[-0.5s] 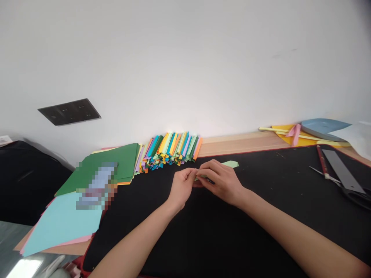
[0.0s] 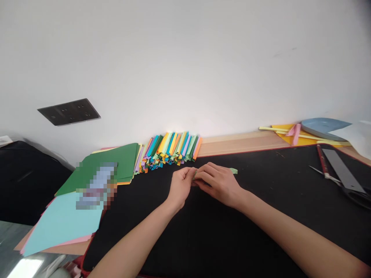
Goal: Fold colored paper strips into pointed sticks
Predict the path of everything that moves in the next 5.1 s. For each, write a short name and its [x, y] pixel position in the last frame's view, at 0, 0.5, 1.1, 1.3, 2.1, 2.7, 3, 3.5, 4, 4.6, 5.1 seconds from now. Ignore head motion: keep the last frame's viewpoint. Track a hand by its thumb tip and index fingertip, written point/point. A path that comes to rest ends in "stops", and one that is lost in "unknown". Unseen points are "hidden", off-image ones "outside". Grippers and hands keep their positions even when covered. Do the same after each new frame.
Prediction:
light green folded paper strip: [219, 172] [218, 171] [215, 172] [215, 173] [206, 173] [204, 173] [205, 175] [207, 179] [212, 183] stops
left hand: [199, 168]/[203, 174] [198, 168]/[203, 171] [196, 164]/[201, 166] [196, 163]/[203, 167] [202, 169]/[206, 169] [199, 167]/[202, 169] stops
right hand: [197, 180]/[197, 181] [195, 182]/[198, 183] [197, 179]/[199, 175] [197, 179]/[199, 175] [202, 170]/[196, 168] [205, 167]/[201, 165] [203, 168]/[201, 167] [200, 170]/[200, 173] [200, 170]/[201, 174] [200, 169]/[204, 176] [201, 169]/[204, 175]

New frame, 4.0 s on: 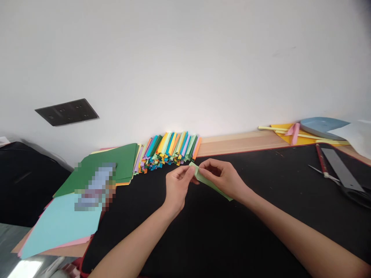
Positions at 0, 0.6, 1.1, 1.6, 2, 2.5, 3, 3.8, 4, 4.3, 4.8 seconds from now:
left hand: [197, 168]/[198, 171] [198, 169]/[199, 172] [197, 168]/[199, 170] [199, 169]/[200, 170] [200, 170]/[200, 174] [198, 168]/[200, 178] [197, 168]/[198, 181] [198, 168]/[197, 172] [197, 168]/[196, 174] [196, 168]/[194, 175] [188, 164]/[196, 176]
right hand: [199, 171]/[200, 174] [199, 169]/[203, 176] [200, 169]/[203, 175] [200, 170]/[204, 175] [200, 170]/[204, 177] [201, 169]/[206, 176] [201, 168]/[203, 175] [200, 170]/[202, 176] [200, 171]/[201, 176] [199, 172]/[201, 177] [200, 173]/[204, 180]

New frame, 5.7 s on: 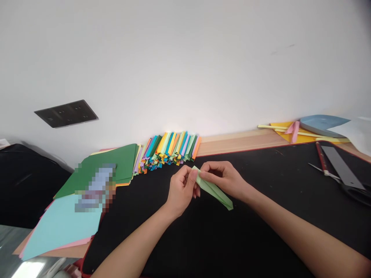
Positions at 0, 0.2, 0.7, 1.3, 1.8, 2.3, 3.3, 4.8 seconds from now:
light green folded paper strip: [213, 190] [214, 189] [214, 187] [218, 185] [219, 187] [223, 198] [200, 192] [197, 196]
left hand: [198, 170]/[195, 182] [195, 168]/[196, 183] [195, 170]/[196, 182] [201, 172]/[198, 179] [199, 170]/[198, 177] [204, 174]/[202, 180] [200, 170]/[213, 197] [203, 171]/[210, 184]
right hand: [199, 174]/[204, 182] [200, 173]/[205, 181] [200, 171]/[206, 178] [202, 168]/[209, 176] [204, 172]/[194, 160] [203, 173]/[200, 166] [202, 171]/[205, 167] [204, 167]/[200, 165]

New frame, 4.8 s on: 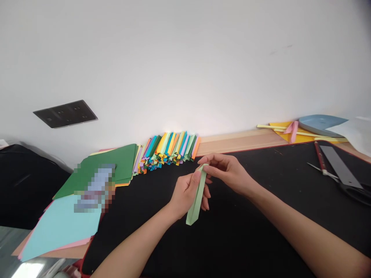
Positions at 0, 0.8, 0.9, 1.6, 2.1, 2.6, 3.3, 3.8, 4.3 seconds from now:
light green folded paper strip: [197, 195] [198, 195] [199, 196] [202, 203] [195, 199] [194, 203] [198, 207] [194, 199] [206, 205]
left hand: [202, 171]/[210, 183] [202, 173]/[208, 191] [202, 173]/[207, 192] [206, 176]/[203, 196] [202, 171]/[206, 185] [201, 171]/[207, 185] [204, 175]/[208, 189] [196, 168]/[203, 179] [202, 171]/[209, 181]
right hand: [204, 167]/[200, 165] [201, 170]/[200, 167] [201, 170]/[201, 169] [201, 169]/[196, 168] [202, 165]/[196, 165] [203, 165]/[200, 175] [200, 169]/[207, 183] [204, 160]/[202, 167] [199, 167]/[201, 173]

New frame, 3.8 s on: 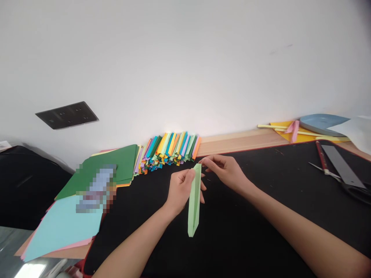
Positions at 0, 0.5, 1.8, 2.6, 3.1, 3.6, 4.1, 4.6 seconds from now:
light green folded paper strip: [195, 199] [206, 205] [199, 201] [201, 200] [201, 202] [204, 201] [202, 199] [197, 197]
left hand: [196, 168]/[204, 179] [202, 171]/[210, 181] [207, 176]/[210, 189] [206, 176]/[212, 189] [207, 177]/[209, 192] [208, 178]/[212, 194] [208, 176]/[211, 186] [207, 174]/[206, 185]
right hand: [204, 160]/[203, 167] [199, 167]/[201, 173] [202, 172]/[207, 178] [202, 170]/[209, 179] [201, 170]/[202, 178] [199, 169]/[203, 176] [200, 165]/[198, 165] [199, 166]/[200, 173]

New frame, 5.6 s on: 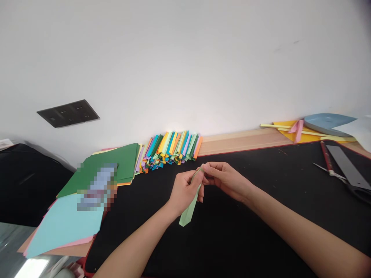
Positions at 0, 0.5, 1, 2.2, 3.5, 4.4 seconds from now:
left hand: [205, 171]/[206, 187] [206, 172]/[207, 187] [206, 173]/[207, 188] [205, 171]/[209, 185] [201, 168]/[214, 178] [209, 175]/[205, 188]
right hand: [203, 166]/[204, 177] [203, 165]/[204, 177] [202, 168]/[202, 176] [200, 164]/[209, 177] [203, 166]/[204, 170] [198, 175]/[201, 178]

